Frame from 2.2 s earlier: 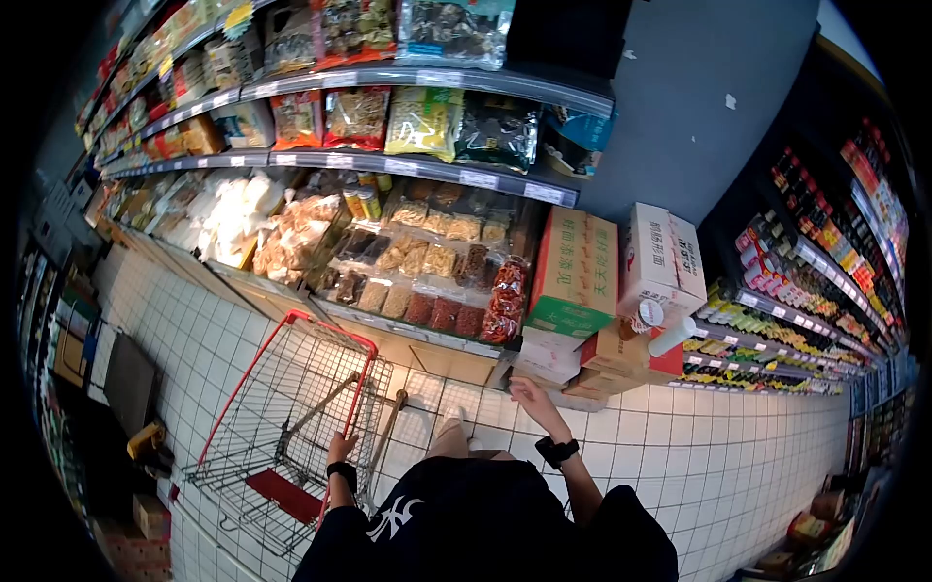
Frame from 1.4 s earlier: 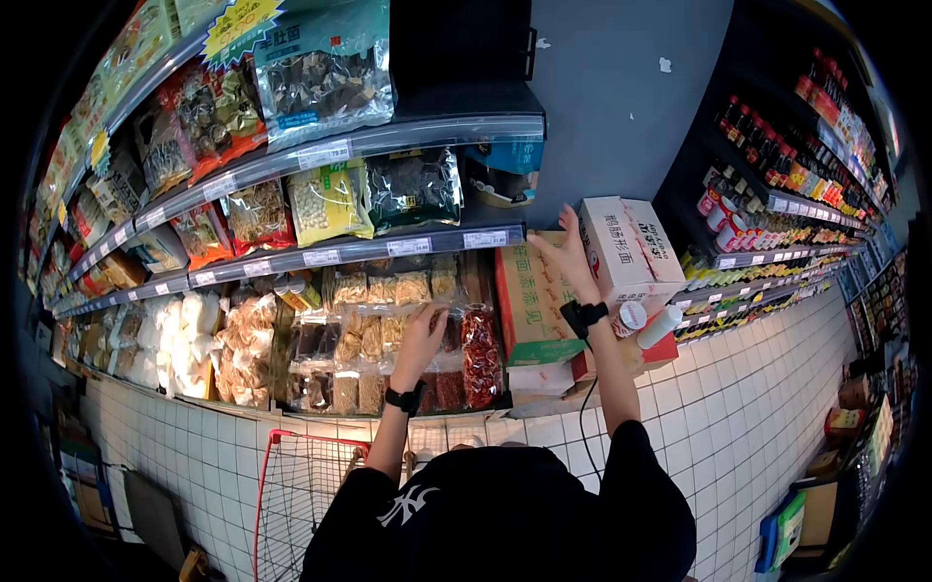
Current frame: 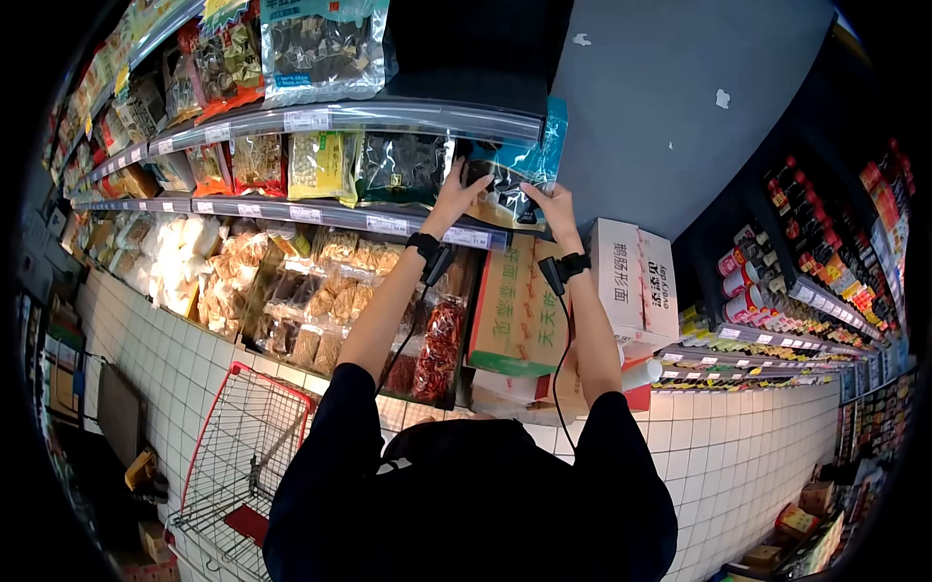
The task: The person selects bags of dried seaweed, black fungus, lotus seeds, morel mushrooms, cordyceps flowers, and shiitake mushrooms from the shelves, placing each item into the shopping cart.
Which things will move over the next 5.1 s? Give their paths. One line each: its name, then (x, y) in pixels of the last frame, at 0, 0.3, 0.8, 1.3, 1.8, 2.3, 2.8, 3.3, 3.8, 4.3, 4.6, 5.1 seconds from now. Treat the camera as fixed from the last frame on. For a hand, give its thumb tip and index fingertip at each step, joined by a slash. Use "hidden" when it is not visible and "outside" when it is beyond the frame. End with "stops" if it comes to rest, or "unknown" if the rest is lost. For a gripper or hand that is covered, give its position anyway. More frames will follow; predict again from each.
blue bag of dried seaweed: (517, 172) (529, 185) (513, 238) (413, 273) (244, 378) (196, 479) (195, 479) (212, 440) (260, 423) (280, 418) (282, 417) (270, 418)
left hand: (490, 174)/(462, 153) (496, 189)/(487, 183) (483, 272)/(458, 257) (396, 320)/(369, 311) (256, 420)/(241, 425) (211, 508)/(210, 512) (209, 502)/(203, 498) (220, 455)/(214, 456) (259, 433)/(265, 441) (279, 425)/(285, 437) (282, 424)/(291, 438) (277, 432)/(274, 426)
right hand: (523, 183)/(532, 190) (545, 204)/(546, 205) (534, 278)/(537, 277) (451, 306)/(448, 286) (289, 384)/(283, 366) (222, 475)/(216, 461) (211, 469)/(210, 463) (234, 424)/(239, 420) (272, 414)/(278, 411) (292, 407)/(301, 400) (296, 407)/(302, 394) (276, 407)/(283, 401)

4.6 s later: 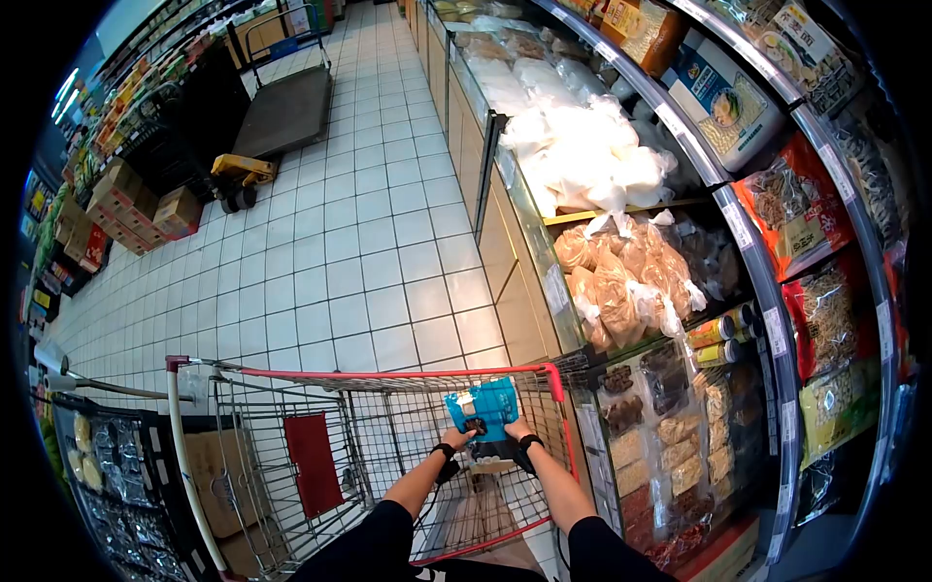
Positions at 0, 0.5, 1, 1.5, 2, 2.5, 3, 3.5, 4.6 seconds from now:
red-trimmed wire shopping cart: (379, 463) (379, 463) (379, 463) (379, 463) (381, 438) (415, 449) (547, 549) stops
blue bag of dried seaweed: (484, 418) (487, 423) (503, 423) stops
dark green bag of black fungus: (818, 485) (818, 485) (818, 485) (818, 485) (818, 485) (818, 485) (818, 485) (823, 481) (819, 511)
left hand: (479, 427)/(463, 438) (469, 433)/(469, 418) (504, 524)/(501, 513) (486, 515)/(497, 510) (485, 508)/(496, 503) (529, 499)/(528, 488) (745, 505)/(753, 498) (812, 502)/(823, 479) (821, 512)/(828, 480)
right hand: (504, 423)/(519, 414) (510, 428)/(515, 422) (521, 509)/(529, 491) (536, 507)/(536, 500) (543, 508)/(543, 496) (712, 537)/(715, 520) (792, 545)/(802, 536) (818, 516)/(820, 514) (810, 544)/(808, 537)

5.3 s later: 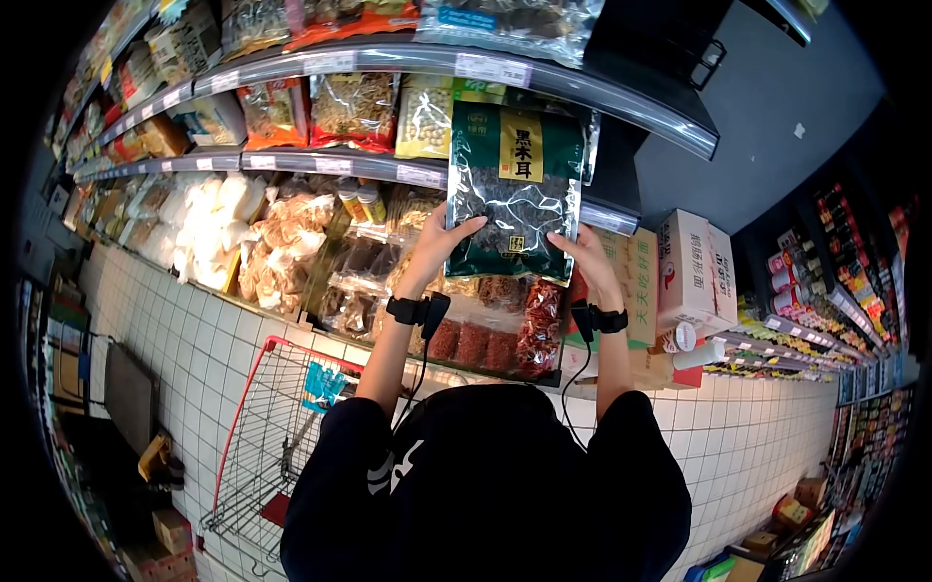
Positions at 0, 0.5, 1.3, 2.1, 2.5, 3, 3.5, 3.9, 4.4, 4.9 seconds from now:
red-trimmed wire shopping cart: (277, 444) (277, 444) (277, 444) (277, 444) (277, 444) (277, 444) (277, 444) (277, 444) (234, 483) (240, 488)
dark green bag of black fungus: (514, 192) (431, 211) (250, 340) (283, 406) (313, 410) (332, 395) (332, 390) stops
left hand: (484, 217)/(479, 202) (391, 252)/(389, 238) (236, 389)/(231, 377) (278, 435)/(275, 430) (307, 428)/(307, 428) (330, 407)/(330, 410) (339, 414)/(331, 411) (328, 411)/(328, 407) (353, 428)/(355, 424) (355, 432)/(357, 427)
right hand: (552, 232)/(550, 218) (472, 245)/(470, 227) (281, 345)/(283, 334) (305, 394)/(306, 383) (341, 394)/(341, 385) (340, 409)/(335, 405) (339, 411)/(334, 405) (342, 411)/(337, 406) (341, 396)/(340, 394) (335, 374)/(333, 374)

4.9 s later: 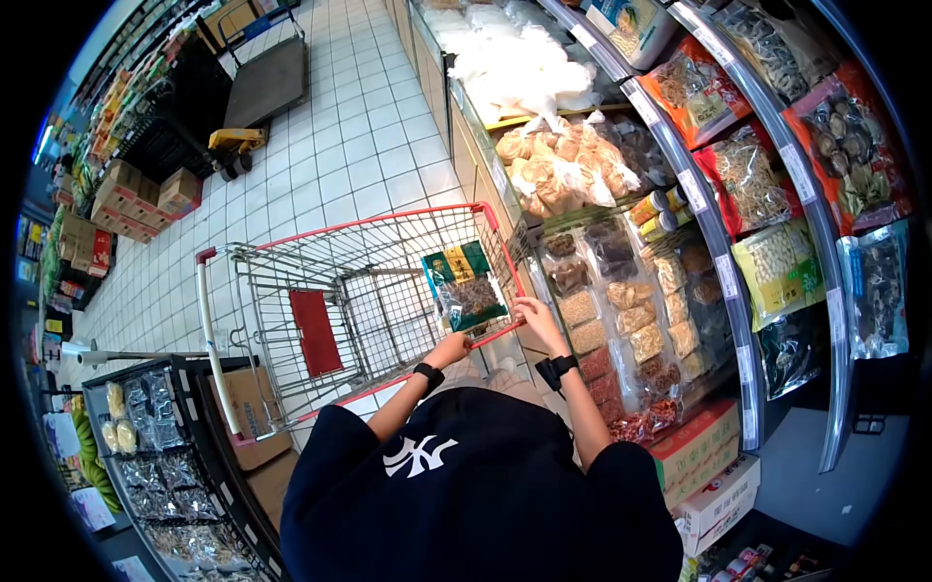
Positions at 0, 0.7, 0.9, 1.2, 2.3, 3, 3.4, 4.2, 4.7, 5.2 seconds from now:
dark green bag of black fungus: (792, 349) (792, 349) (792, 349) (792, 349) (792, 349) (790, 356) (790, 360) (788, 406) (770, 383) (745, 371)
left hand: (466, 346)/(471, 343) (473, 336)/(469, 335) (477, 334)/(473, 333) (524, 327)/(520, 320) (756, 368)/(768, 361) (748, 360)/(768, 346) (747, 359)/(768, 348) (761, 357)/(767, 346) (752, 379)/(755, 361) (717, 365)/(726, 344)
right hand: (519, 302)/(514, 297) (596, 322)/(592, 312) (629, 327)/(626, 317) (679, 349)/(676, 337) (770, 428)/(778, 418) (797, 384)/(794, 381) (795, 382)/(799, 376) (781, 435)/(789, 428) (751, 424)/(763, 411) (731, 413)/(737, 402)

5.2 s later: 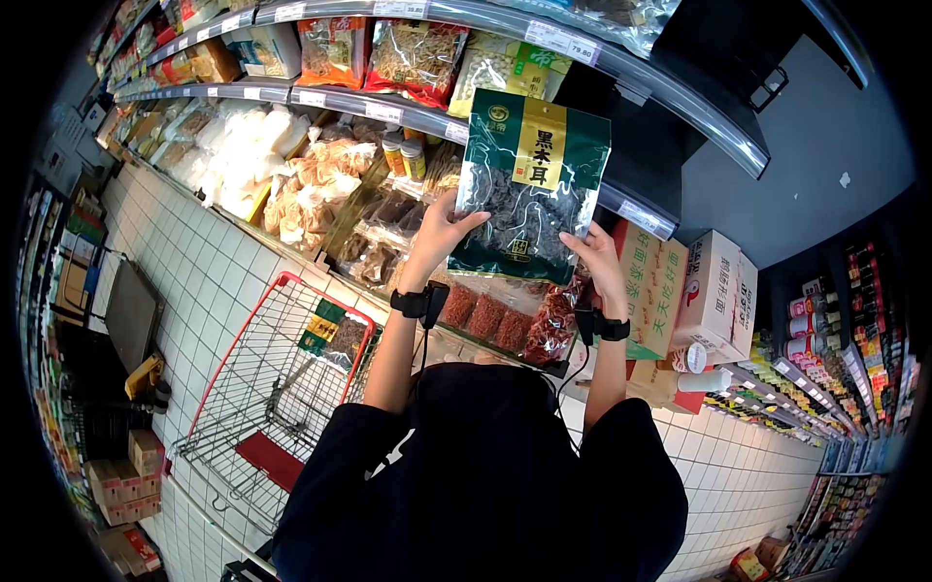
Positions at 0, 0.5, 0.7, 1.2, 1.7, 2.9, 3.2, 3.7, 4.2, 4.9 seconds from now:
red-trimmed wire shopping cart: (274, 396) (274, 396) (274, 396) (274, 396) (274, 396) (274, 396) (274, 396) (259, 406) (251, 408) (237, 406)
dark green bag of black fungus: (529, 186) (465, 196) (438, 203) (311, 254) (268, 342) (317, 337) (308, 337) (284, 330) stops
left hand: (484, 213)/(480, 188) (427, 237)/(418, 222) (404, 245)/(394, 236) (298, 301)/(288, 290) (268, 373)/(264, 369) (325, 361)/(317, 356) (326, 357)/(329, 352) (347, 404)/(348, 383) (338, 400)/(340, 377) (319, 396)/(322, 377)
right hand: (565, 232)/(564, 216) (511, 236)/(511, 223) (488, 236)/(487, 224) (364, 257)/(364, 246) (300, 325)/(300, 310) (340, 352)/(336, 348) (338, 352)/(334, 348) (341, 350)/(337, 348) (337, 349)/(333, 345) (321, 350)/(316, 346)

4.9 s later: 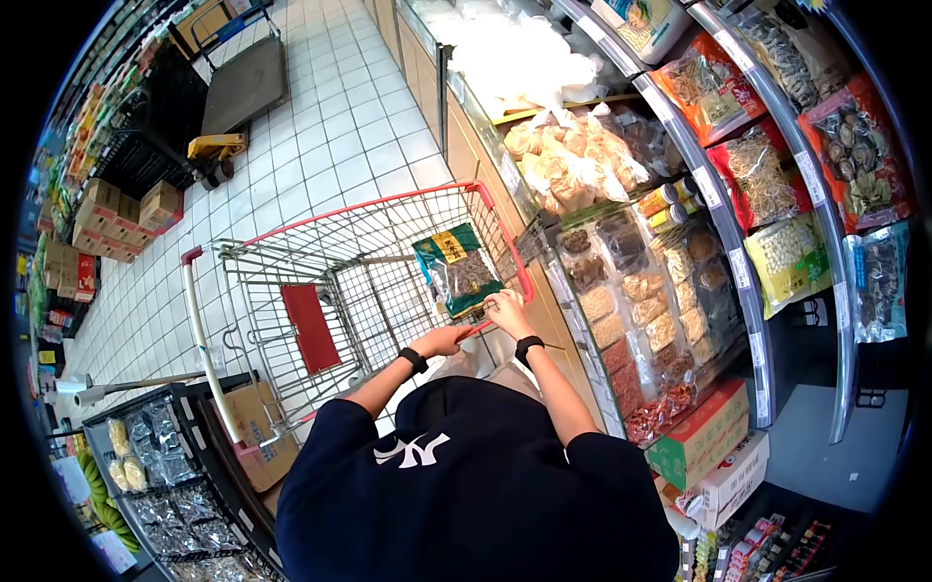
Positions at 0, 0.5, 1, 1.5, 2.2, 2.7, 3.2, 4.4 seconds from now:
red-trimmed wire shopping cart: (364, 294) (356, 286) (360, 284) (372, 280) (578, 266) stops
yellow-green bag of lotus seeds: (788, 262) (788, 262) (788, 262) (788, 262) (788, 262) (788, 262) (787, 266) (797, 299)
left hand: (457, 343)/(473, 329) (447, 324)/(465, 309) (451, 317)/(462, 303) (478, 300)/(481, 291) (677, 266)/(691, 261) (752, 261)/(757, 250) (764, 256)/(763, 235) (783, 272)/(777, 259)
right hand: (492, 306)/(488, 297) (486, 287)/(486, 283) (504, 280)/(502, 274) (569, 287)/(563, 277) (725, 315)/(725, 302) (780, 330)/(789, 328) (782, 298)/(791, 305) (789, 328)/(792, 323)

